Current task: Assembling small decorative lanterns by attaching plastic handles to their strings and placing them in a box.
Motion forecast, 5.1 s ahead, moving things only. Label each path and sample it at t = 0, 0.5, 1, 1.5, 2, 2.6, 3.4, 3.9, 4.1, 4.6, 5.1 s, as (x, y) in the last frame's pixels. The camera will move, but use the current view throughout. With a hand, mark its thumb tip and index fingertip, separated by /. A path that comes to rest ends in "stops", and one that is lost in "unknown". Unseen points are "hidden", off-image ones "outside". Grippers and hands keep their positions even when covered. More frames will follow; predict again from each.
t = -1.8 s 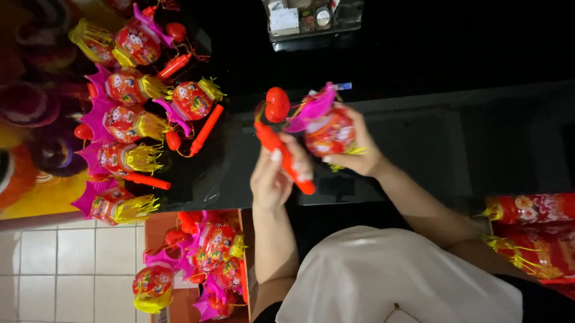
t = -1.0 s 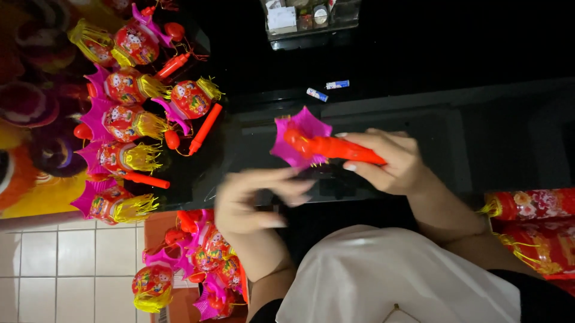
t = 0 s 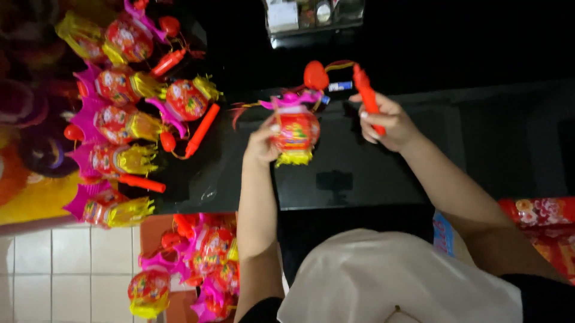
red lantern with pink top and yellow tassel: (295, 129) (296, 121) (296, 121) (299, 122) (316, 149) (321, 175) (246, 133) stops
red plastic tube handle: (368, 99) (360, 110) (359, 109) (358, 118) (361, 125) (349, 142) (361, 116) (357, 116) (352, 116) (342, 105) (341, 102)
left hand: (279, 127)/(293, 109) (287, 135)/(296, 108) (289, 139)/(291, 106) (296, 143)/(297, 111) (324, 160)/(301, 130) (316, 176)/(302, 148) (254, 144)/(229, 135) (344, 101)/(350, 86) (348, 109)/(350, 88) (326, 98)/(322, 83) (320, 97)/(318, 84)
right hand: (362, 116)/(355, 100) (362, 108)/(351, 107) (362, 108)/(352, 113) (354, 111)/(344, 111) (350, 134)/(353, 120) (351, 161)/(343, 156) (363, 103)/(349, 107) (360, 109)/(350, 117) (353, 114)/(342, 112) (347, 114)/(347, 102) (350, 111)/(352, 100)

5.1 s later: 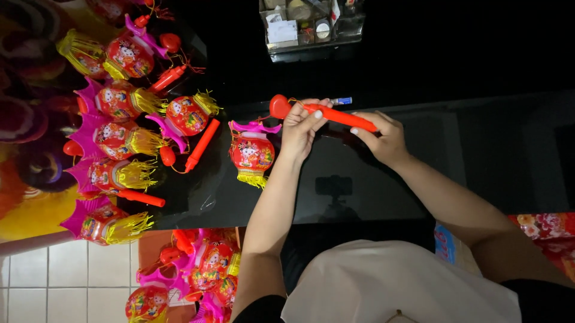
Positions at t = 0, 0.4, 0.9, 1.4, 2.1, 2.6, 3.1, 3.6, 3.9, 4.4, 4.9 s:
red plastic tube handle: (342, 118) (341, 116) (342, 116) (343, 117) (343, 119) (342, 120) (319, 128) (328, 129) (327, 129) (326, 126) (316, 129)
blue and white battery: (341, 101) (341, 101) (341, 101) (341, 101) (341, 101) (341, 101) (340, 100) (354, 90) (339, 110) (333, 115) hidden
left hand: (322, 113)/(319, 99) (319, 112)/(316, 98) (320, 111)/(317, 99) (321, 111)/(318, 100) (319, 108)/(315, 101) (303, 103)/(311, 107) (324, 119)/(309, 115) (340, 131)/(318, 122) (336, 129)/(314, 121) (337, 129)/(311, 122) (325, 125)/(298, 120)
right hand: (352, 126)/(353, 115) (357, 125)/(359, 122) (358, 126)/(361, 123) (359, 126)/(356, 120) (354, 127)/(355, 117) (348, 130)/(355, 123) (346, 108)/(335, 88) (360, 91)/(358, 66) (341, 114)/(342, 95) (336, 119)/(336, 106) (320, 121)/(313, 101)

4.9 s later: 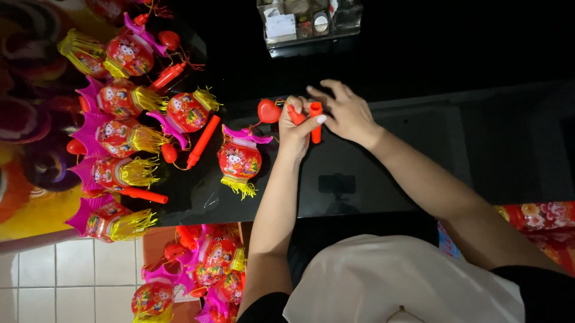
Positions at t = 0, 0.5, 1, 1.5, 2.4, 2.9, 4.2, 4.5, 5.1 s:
red plastic tube handle: (316, 122) (322, 127) (325, 126) (324, 128) (323, 113) (331, 111) (340, 116) stops
left hand: (325, 118)/(298, 113) (332, 124)/(307, 116) (337, 123)/(311, 116) (339, 125)/(313, 117) (296, 97)/(296, 103) (315, 98)/(314, 93) (325, 106)/(321, 91) (327, 108)/(322, 91) (332, 111)/(329, 92)
right hand: (320, 115)/(313, 94) (328, 121)/(334, 114) (337, 103)/(340, 86) (341, 100)/(339, 87) (328, 127)/(322, 108) (338, 121)/(333, 106) (348, 109)/(349, 130) (340, 132)/(346, 114) (343, 127)/(347, 120)

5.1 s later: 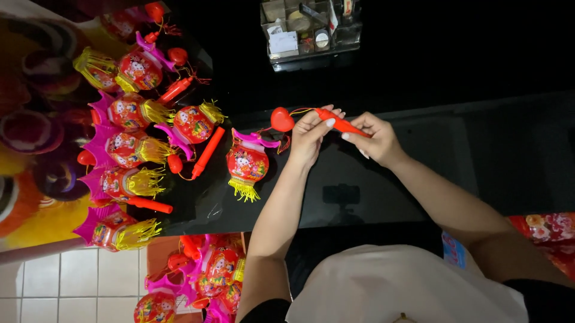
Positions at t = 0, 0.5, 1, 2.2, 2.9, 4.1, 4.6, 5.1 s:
red lantern with pink top and yellow tassel: (247, 161) (247, 161) (247, 161) (247, 161) (247, 161) (276, 140) (299, 133) (320, 145)
red plastic tube handle: (343, 125) (342, 127) (346, 129) (346, 133) (347, 125) (359, 123) (373, 119) (369, 133)
left hand: (334, 122)/(331, 105) (336, 121)/(335, 106) (336, 123)/(332, 105) (338, 124)/(333, 106) (339, 122)/(333, 104) (291, 144)/(257, 121) (277, 124)/(292, 120) (312, 145)/(317, 136)
right hand: (346, 137)/(349, 131) (345, 139)/(346, 124) (353, 125)/(347, 141) (345, 139)/(345, 124) (345, 132)/(347, 118) (357, 119)/(348, 111) (371, 111)/(357, 111) (363, 125)/(358, 126)

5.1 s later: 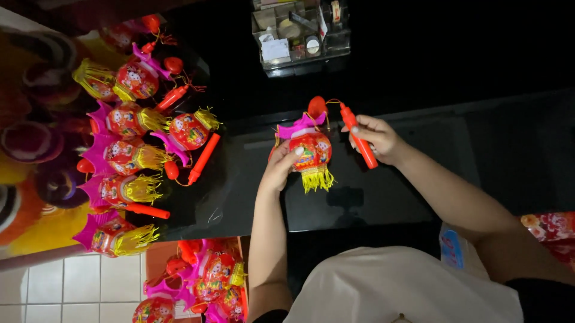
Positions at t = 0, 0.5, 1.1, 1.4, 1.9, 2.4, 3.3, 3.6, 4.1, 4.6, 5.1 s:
red lantern with pink top and yellow tassel: (308, 150) (312, 159) (305, 160) (286, 167) (240, 154) stops
red plastic tube handle: (358, 136) (355, 138) (360, 154) (354, 134) (350, 143) (335, 124) (334, 125) (338, 124) (340, 125) (340, 125) (328, 150)
left hand: (302, 149)/(307, 141) (323, 174)/(312, 146) (327, 189)/(312, 162) (284, 164)/(281, 166) (341, 133)/(334, 127) (325, 120)/(328, 109) (320, 124)/(319, 111) (317, 122)/(316, 111) (318, 122)/(317, 111) (315, 117)/(317, 114) (304, 112)/(318, 112)
right hand: (352, 129)/(347, 130) (347, 148)/(345, 132) (352, 165)/(350, 150) (353, 118)/(346, 133) (348, 135)/(339, 140) (348, 131)/(342, 136) (356, 122)/(354, 141) (349, 131)/(352, 121) (348, 131)/(352, 119) (348, 132)/(352, 123) (336, 153)/(323, 154)

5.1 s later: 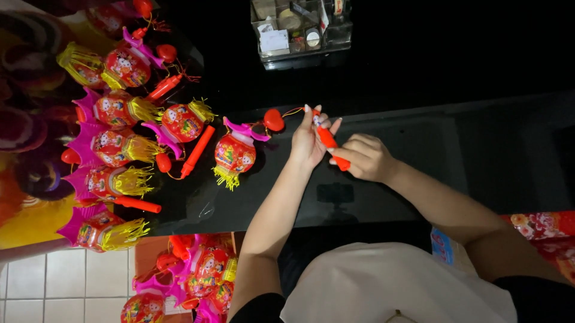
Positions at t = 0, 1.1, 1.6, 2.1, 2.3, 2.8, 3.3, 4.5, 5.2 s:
red plastic tube handle: (332, 146) (375, 127) (340, 131) (345, 113) (347, 115) (342, 135) (333, 131) stops
blue and white battery: hidden (326, 132) (334, 117) (342, 103) (343, 101) (348, 108) stops
blue and white battery: (317, 121) (332, 132) hidden hidden hidden (329, 139) stops
left hand: (307, 107)/(321, 107) (323, 112)/(334, 112) (321, 118)/(332, 115) (329, 111)/(328, 105) (334, 114)/(331, 108) (316, 111)/(318, 109) (314, 110)/(316, 108) (312, 115)/(312, 102) (315, 116)/(314, 103)
right hand: (341, 149)/(328, 150) (369, 106)/(361, 115) (328, 138)/(329, 114) (344, 121)/(347, 99) (340, 121)/(348, 101) (337, 147)/(340, 138) (336, 140)/(338, 142) (349, 134)/(353, 135) (340, 140)/(344, 129)

